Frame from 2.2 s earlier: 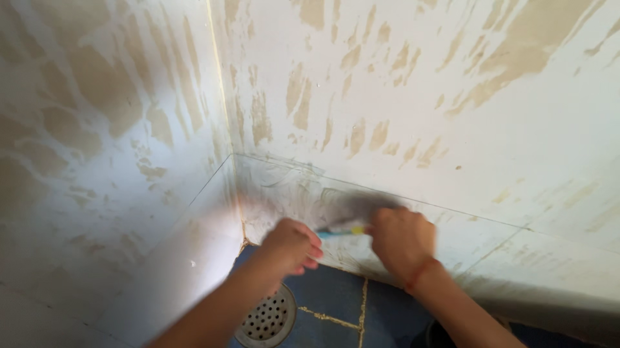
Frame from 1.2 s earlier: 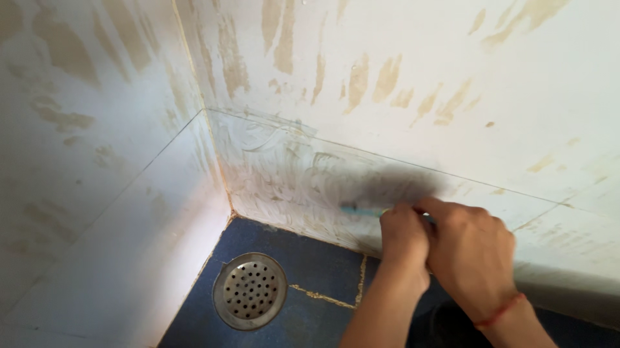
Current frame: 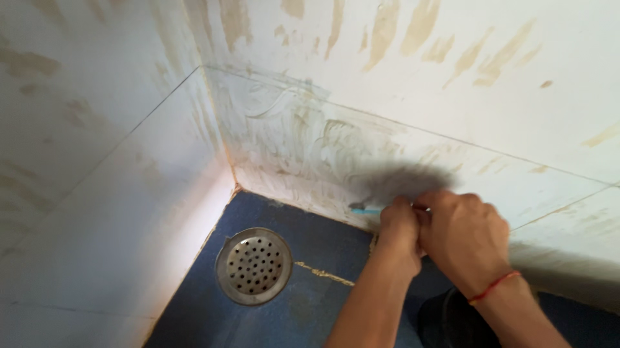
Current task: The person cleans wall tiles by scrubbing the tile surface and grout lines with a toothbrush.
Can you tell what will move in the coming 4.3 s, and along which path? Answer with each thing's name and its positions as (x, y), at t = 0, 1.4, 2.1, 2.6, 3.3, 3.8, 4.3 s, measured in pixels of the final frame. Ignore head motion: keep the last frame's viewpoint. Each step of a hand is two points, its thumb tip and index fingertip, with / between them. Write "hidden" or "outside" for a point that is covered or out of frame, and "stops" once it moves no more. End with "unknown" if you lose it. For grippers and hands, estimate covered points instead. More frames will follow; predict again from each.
blue and yellow toothbrush: (392, 210) (365, 200) (296, 221) (311, 218) (331, 214) (348, 216) (373, 206)
left hand: (403, 201)/(421, 209) (336, 208)/(335, 212) (294, 176)/(308, 178) (285, 155)/(302, 158) (290, 161)/(304, 167) (328, 197)/(319, 209) (354, 200)/(355, 209)
right hand: (414, 211)/(420, 207) (379, 204)/(390, 211) (283, 224)/(285, 225) (301, 200)/(305, 200) (326, 213)/(326, 215) (331, 212)/(321, 196) (357, 207)/(343, 184)

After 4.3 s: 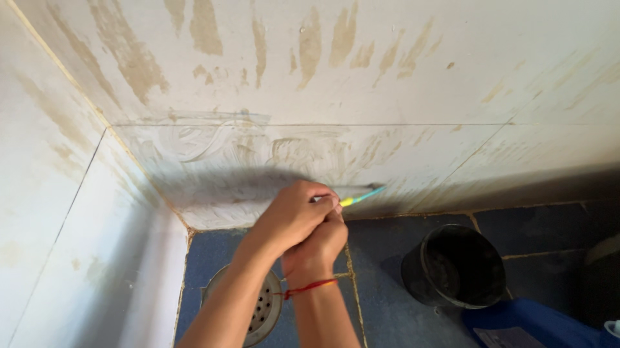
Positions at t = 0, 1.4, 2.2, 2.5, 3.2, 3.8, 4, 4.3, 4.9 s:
blue and yellow toothbrush: (346, 202) (339, 208) (324, 195) (319, 214) (393, 195) (391, 164) (378, 194) (356, 170) (338, 189)
left hand: (328, 204)/(331, 211) (330, 198)/(319, 202) (313, 186)/(312, 188) (311, 206)/(311, 215) (279, 188)/(291, 188) (258, 159)/(281, 132) (260, 160)/(281, 130) (238, 154)/(259, 135) (216, 152)/(237, 141)
right hand: (330, 207)/(311, 191) (327, 197)/(295, 187) (316, 190)/(286, 175) (301, 222)/(285, 238) (412, 194)/(415, 198) (420, 166)/(424, 177) (401, 188)/(396, 193) (379, 172)/(372, 175) (352, 188)/(355, 191)

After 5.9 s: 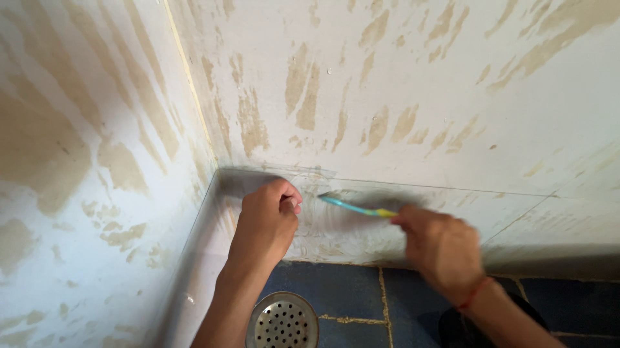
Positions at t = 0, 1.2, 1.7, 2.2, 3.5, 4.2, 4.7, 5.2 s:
blue and yellow toothbrush: (383, 213) (353, 220) (333, 211) (301, 229) (284, 192) (367, 204) (432, 203) (480, 211)
left hand: (289, 201)/(299, 203) (275, 195)/(284, 198) (263, 183)/(269, 206) (245, 195)/(259, 217) (203, 202)/(216, 184) (194, 200)/(216, 177) (255, 203)/(279, 179) (303, 199)/(326, 182)
right hand: (401, 218)/(396, 221) (372, 228)/(374, 231) (349, 216)/(345, 219) (315, 228)/(313, 232) (305, 196)/(307, 195) (379, 202)/(377, 195) (451, 206)/(446, 197) (509, 214)/(500, 208)

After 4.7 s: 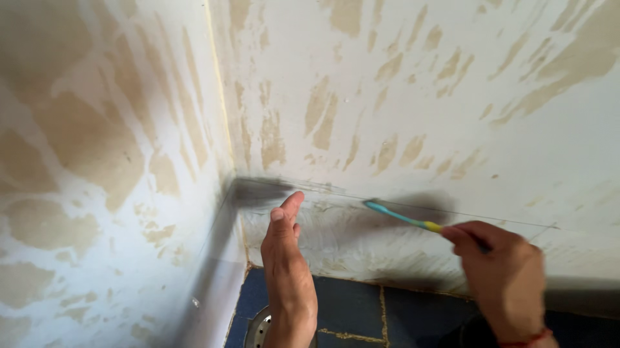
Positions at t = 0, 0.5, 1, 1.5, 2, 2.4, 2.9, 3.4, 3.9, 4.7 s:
blue and yellow toothbrush: (431, 227) (476, 238) (490, 240) (526, 245) (532, 252) (524, 246) (482, 247) (450, 253) (467, 250) (486, 233)
left hand: (272, 216)/(293, 196) (315, 215)/(335, 201) (338, 214)/(356, 204) (382, 220)/(397, 213) (389, 218)/(404, 217) (388, 220)/(402, 219) (381, 219)/(397, 218) unknown
right hand: (449, 231)/(445, 222) (502, 242)/(495, 237) (510, 242)/(508, 240) (545, 246)/(544, 248) (552, 253)/(549, 252) (546, 251)/(545, 251) (499, 245)/(502, 248) (466, 246)/(469, 250) (485, 244)/(487, 248) (528, 233)/(518, 222)

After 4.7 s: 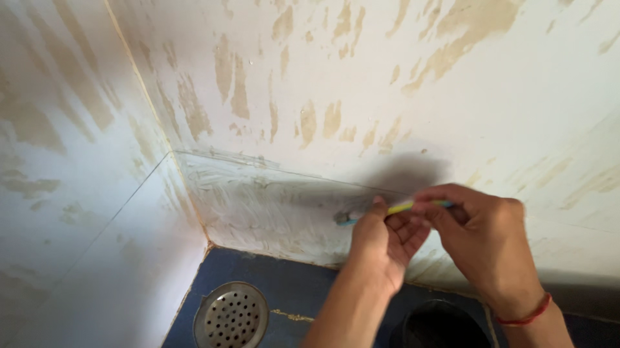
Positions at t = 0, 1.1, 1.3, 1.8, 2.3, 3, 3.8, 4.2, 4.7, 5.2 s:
blue and yellow toothbrush: (398, 208) (369, 229) (380, 223) (393, 216) (400, 220) (430, 226) (427, 216) (467, 216) (484, 257) (366, 216)
left hand: (376, 199)/(406, 204) (370, 218)/(379, 222) (378, 217)/(390, 229) (390, 210)/(408, 218) (399, 213)/(417, 223) (424, 213)/(448, 224) (423, 202)/(446, 213) (473, 208)/(504, 225) (491, 274)/(481, 255) (357, 214)/(357, 221)
right hand: (428, 205)/(422, 195) (389, 234)/(383, 217) (411, 233)/(401, 220) (430, 229)/(420, 213) (444, 230)/(435, 215) (488, 238)/(467, 213) (488, 217)/(467, 201) (544, 226)/(527, 213) (539, 296)/(539, 287) (443, 284)/(452, 307)

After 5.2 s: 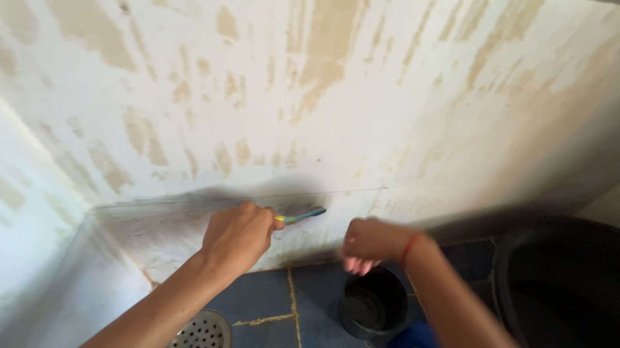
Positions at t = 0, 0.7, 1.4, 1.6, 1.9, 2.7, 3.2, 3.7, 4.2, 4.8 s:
blue and yellow toothbrush: (279, 221) (258, 222) (267, 230) (282, 220) (270, 233) (287, 231) (317, 244) (292, 227) (312, 227) (291, 244)
left hand: (271, 222)/(273, 227) (244, 234)/(246, 231) (263, 235)/(254, 237) (265, 231)/(258, 231) (259, 242)/(258, 242) (282, 232)/(276, 237) (294, 242)/(286, 246) (282, 192)/(271, 200) (281, 192)/(272, 201) (284, 194)/(280, 203)
right hand: (345, 257)/(355, 272) (279, 241)/(253, 229) (269, 236)/(245, 226) (287, 230)/(264, 219) (275, 230)/(257, 226) (296, 228)/(278, 239) (320, 246)/(312, 244) (292, 228)/(276, 233) (314, 227)/(298, 231) (299, 244)/(283, 249)

